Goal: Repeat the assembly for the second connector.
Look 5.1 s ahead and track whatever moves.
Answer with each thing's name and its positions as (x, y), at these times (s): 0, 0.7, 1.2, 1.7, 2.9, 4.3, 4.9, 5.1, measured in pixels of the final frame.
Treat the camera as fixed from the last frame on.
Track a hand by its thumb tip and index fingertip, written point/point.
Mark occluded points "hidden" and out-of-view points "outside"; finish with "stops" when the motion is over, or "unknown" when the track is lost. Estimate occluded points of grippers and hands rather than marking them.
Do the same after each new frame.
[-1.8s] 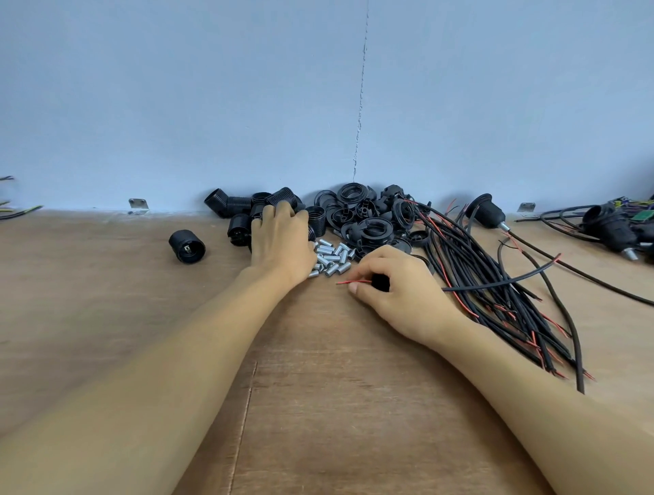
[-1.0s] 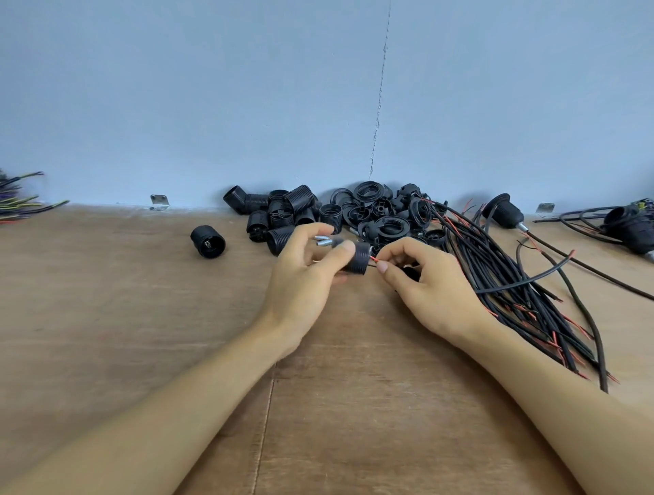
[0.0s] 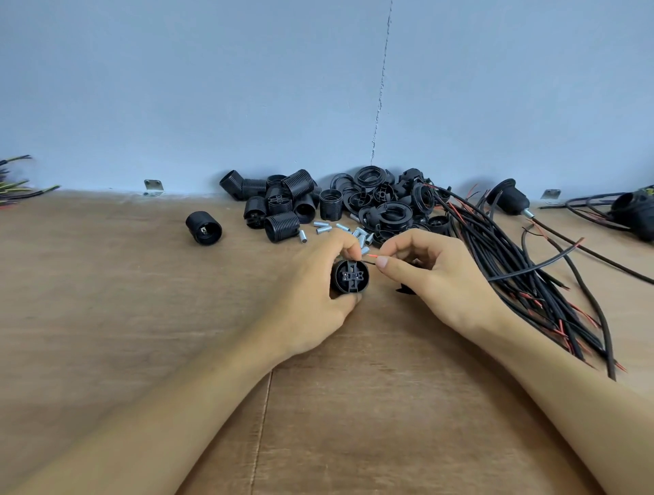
left hand: (360, 292)/(361, 258) (362, 286)/(350, 253) (361, 281)/(351, 253) (356, 279)/(349, 251) (352, 279)/(358, 250) (363, 288)/(348, 255) (367, 286)/(360, 250) (366, 285)/(362, 249)

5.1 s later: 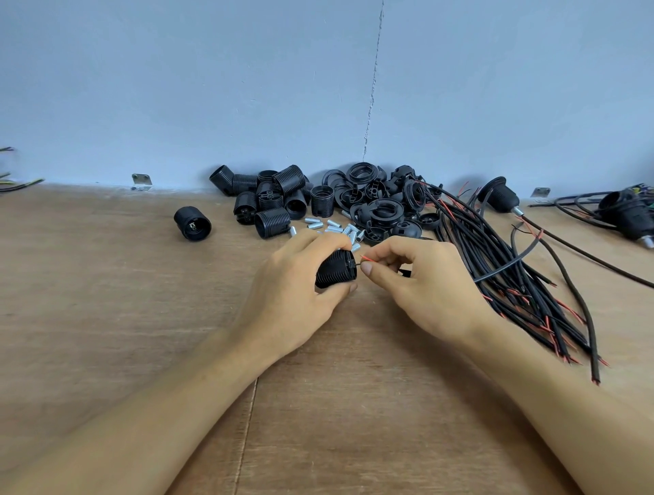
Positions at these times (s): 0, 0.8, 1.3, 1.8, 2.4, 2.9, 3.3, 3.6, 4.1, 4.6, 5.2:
black cable with red wire ends: (475, 281) (463, 286) (471, 283) (468, 285) (467, 285) (466, 285) (468, 284) (473, 283) (473, 279) (471, 282) (467, 285)
black socket cap with metal stem: (405, 272) (395, 282) (402, 276) (401, 274) (398, 275) (396, 275) (399, 273) (402, 274) (397, 285) (400, 276) (397, 279)
left hand: (355, 282)/(352, 245) (357, 292)/(352, 254) (354, 285)/(348, 265) (358, 289)/(354, 259) (358, 289)/(352, 263) (359, 291)/(354, 265) (356, 286)/(351, 263) (351, 281)/(345, 258) (349, 281)/(343, 254) (345, 283)/(345, 260) (349, 284)/(350, 261)
right hand: (365, 264)/(361, 264) (363, 276)/(359, 282) (364, 271)/(361, 276) (363, 270)/(369, 289) (362, 270)/(371, 287) (364, 272)/(368, 288) (363, 269)/(369, 284) (365, 266)/(361, 268) (363, 263)/(360, 265) (364, 270)/(365, 273) (365, 274)/(364, 278)

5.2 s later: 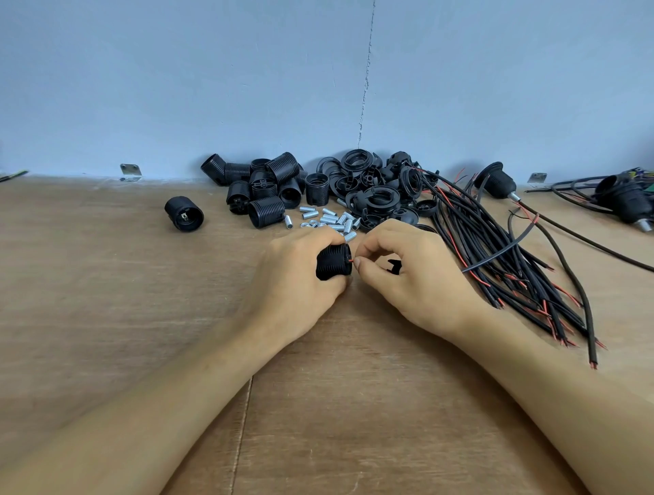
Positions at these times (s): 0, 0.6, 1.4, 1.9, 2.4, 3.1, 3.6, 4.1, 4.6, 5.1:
black threaded socket body: (333, 261) (332, 260) (331, 255) (332, 261) (333, 262) (332, 263) (333, 261) (333, 262) (324, 256) (306, 234)
black cable with red wire ends: (465, 270) (462, 272) (470, 268) (472, 270) (469, 272) (461, 277) (466, 276) (460, 278) (484, 262) (487, 254)
black socket cap with metal stem: (394, 266) (391, 272) (395, 265) (393, 268) (390, 272) (385, 274) (391, 270) (388, 271) (401, 267) (384, 248)
left hand: (345, 272)/(346, 249) (343, 271)/(346, 248) (352, 273)/(349, 242) (344, 273)/(349, 248) (344, 275)/(350, 247) (345, 274)/(350, 248) (347, 272)/(347, 246) (345, 274)/(350, 248) (347, 267)/(335, 231) (331, 238)/(316, 221)
right hand: (361, 262)/(361, 266) (360, 263)/(359, 266) (363, 258)/(362, 262) (359, 260)/(358, 265) (358, 263)/(359, 269) (355, 265)/(357, 269) (355, 265)/(356, 267) (355, 268)/(356, 272) (358, 285)/(367, 241) (373, 262)/(370, 235)

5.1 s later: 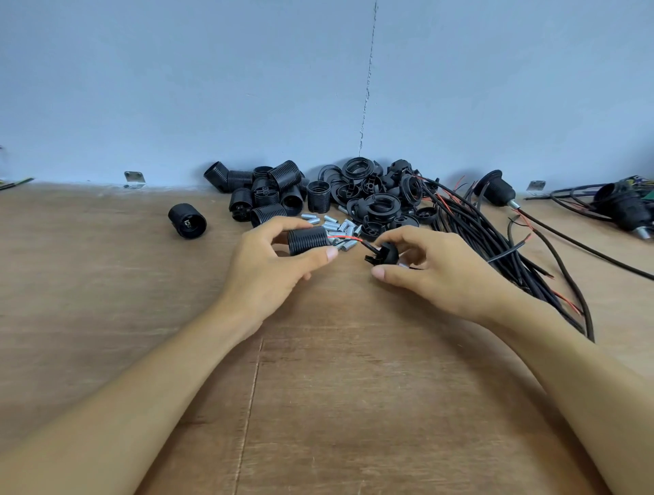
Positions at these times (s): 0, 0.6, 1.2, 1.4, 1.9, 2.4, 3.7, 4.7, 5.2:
black threaded socket body: (308, 241) (336, 251) (337, 258) (340, 253) (347, 262) (340, 263) (346, 260) (360, 243) (423, 205)
black cable with red wire ends: (487, 261) (482, 268) (471, 268) (464, 262) (462, 258) (445, 245) (445, 236) (462, 228) (515, 230)
black socket cap with metal stem: (385, 255) (370, 258) (369, 256) (369, 249) (370, 257) (365, 259) (364, 252) (380, 233) (444, 204)
left hand: (332, 245)/(318, 228) (339, 255)/(340, 234) (348, 266)/(344, 238) (359, 265)/(339, 242) (370, 272)/(351, 246) (369, 278)/(347, 249) (373, 268)/(353, 252) (287, 240)/(293, 224) (378, 237)/(381, 227)
right hand: (374, 269)/(371, 242) (366, 262)/(353, 238) (358, 265)/(351, 237) (339, 292)/(356, 239) (330, 294)/(362, 253) (337, 289)/(348, 243) (339, 279)/(346, 242) (347, 258)/(371, 206) (450, 193)/(440, 189)

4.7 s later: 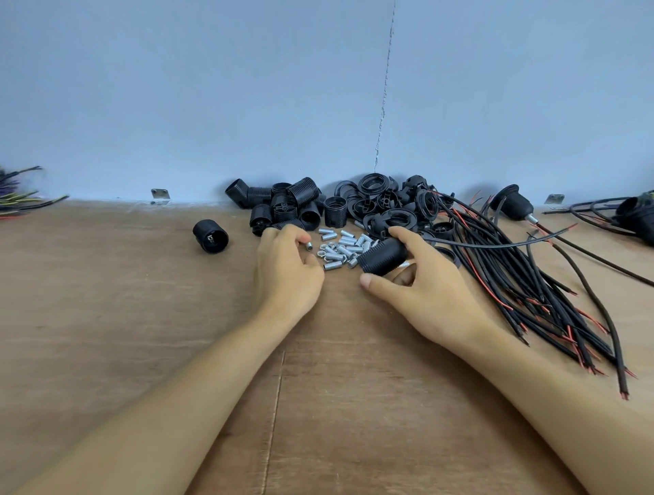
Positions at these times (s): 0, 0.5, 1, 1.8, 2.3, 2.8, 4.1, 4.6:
black threaded socket body: (378, 259) (441, 222) (447, 223) (393, 246) (375, 252) (378, 249) (370, 257) (376, 249)
black cable with red wire ends: (480, 245) (535, 248) (539, 243) (488, 246) (483, 246) (493, 251) (485, 258) (493, 256)
black socket cap with metal stem: (398, 249) (462, 221) (467, 222) (415, 241) (401, 243) (405, 243) (399, 253) (406, 245)
black plastic shade ring: (439, 255) (439, 255) (408, 245) (356, 227) (346, 262) (356, 254) (356, 259) (362, 251)
left hand: (305, 255)/(311, 239) (395, 253)/(399, 243) (440, 255)/(445, 256) (363, 235)/(355, 225) (363, 282)/(367, 235) (358, 250)/(350, 217) (349, 248)/(345, 240) (351, 251)/(348, 231)
right hand: (365, 274)/(389, 223) (467, 211)/(457, 206) (474, 207)/(464, 204) (406, 228)/(400, 226) (389, 252)/(391, 226) (393, 253)/(397, 225) (388, 247)/(388, 238) (394, 242)/(396, 229)

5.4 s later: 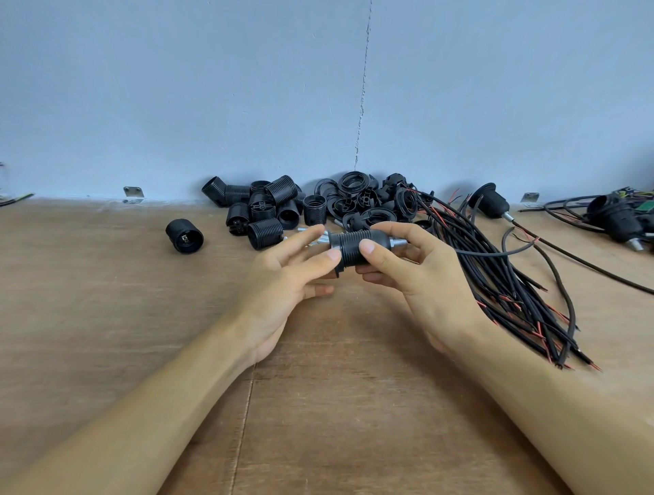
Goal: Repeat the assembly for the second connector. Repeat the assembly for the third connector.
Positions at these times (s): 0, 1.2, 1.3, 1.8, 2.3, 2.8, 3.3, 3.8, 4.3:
black threaded socket body: (349, 249) (353, 260) (355, 251) (345, 261) (363, 241) (359, 250) (351, 255) (387, 179) (466, 177)
black cable with red wire ends: (466, 253) (465, 261) (465, 260) (463, 254) (480, 257) (475, 256) (467, 257) (534, 237) (576, 269)
black socket cap with metal stem: (380, 243) (381, 256) (382, 251) (372, 252) (390, 238) (384, 245) (376, 248) (412, 181) (487, 179)
black plastic shade ring: (335, 253) (337, 264) (336, 264) (331, 264) (349, 241) (346, 251) (339, 259) (373, 177) (456, 176)
left hand: (345, 259)/(332, 228) (324, 228)/(341, 249) (331, 227)/(349, 258) (296, 215)/(329, 250) (297, 216)/(331, 250) (296, 218)/(339, 255) (298, 220)/(332, 235) (315, 229)/(351, 264) (319, 234)/(352, 274)
right hand: (365, 244)/(371, 228) (366, 239)/(366, 244) (370, 235)/(369, 239) (358, 247)/(360, 240) (377, 234)/(381, 224) (370, 242)/(375, 232) (362, 244)/(366, 233) (403, 193)/(410, 162) (484, 182)/(506, 164)

